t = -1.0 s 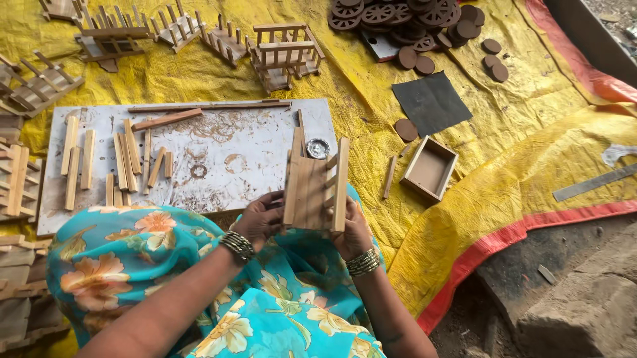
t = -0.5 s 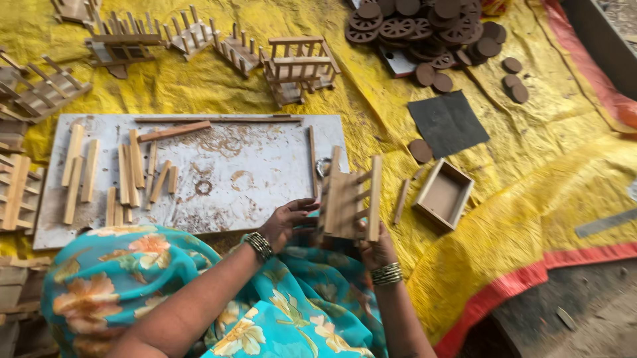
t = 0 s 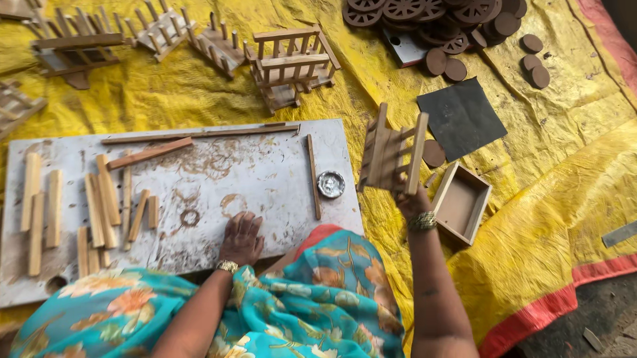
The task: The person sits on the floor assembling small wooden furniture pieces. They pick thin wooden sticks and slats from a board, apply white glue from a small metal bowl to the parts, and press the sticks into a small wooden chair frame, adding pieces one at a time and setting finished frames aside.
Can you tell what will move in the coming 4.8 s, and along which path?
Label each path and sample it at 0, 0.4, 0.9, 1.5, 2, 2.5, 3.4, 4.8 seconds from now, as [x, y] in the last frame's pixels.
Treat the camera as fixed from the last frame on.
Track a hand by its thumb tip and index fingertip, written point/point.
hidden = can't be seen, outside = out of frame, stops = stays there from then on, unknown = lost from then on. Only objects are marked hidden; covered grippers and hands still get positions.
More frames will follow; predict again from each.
small wooden frame with two top rails: [393, 152] [397, 128] [378, 131] stops
left hand: [263, 238]/[261, 218] [258, 253]/[255, 230] [254, 257]/[251, 234] [255, 255]/[253, 232] [264, 239]/[261, 216] [180, 199]/[175, 186] [157, 188]/[157, 191] [2, 115]/outside
right hand: [406, 173]/[404, 174] [407, 155]/[411, 145] [390, 151]/[395, 146] [412, 162]/[423, 151] [398, 192]/[404, 178] [321, 185]/[318, 170] [258, 203]/[246, 186] [272, 229]/[263, 222]

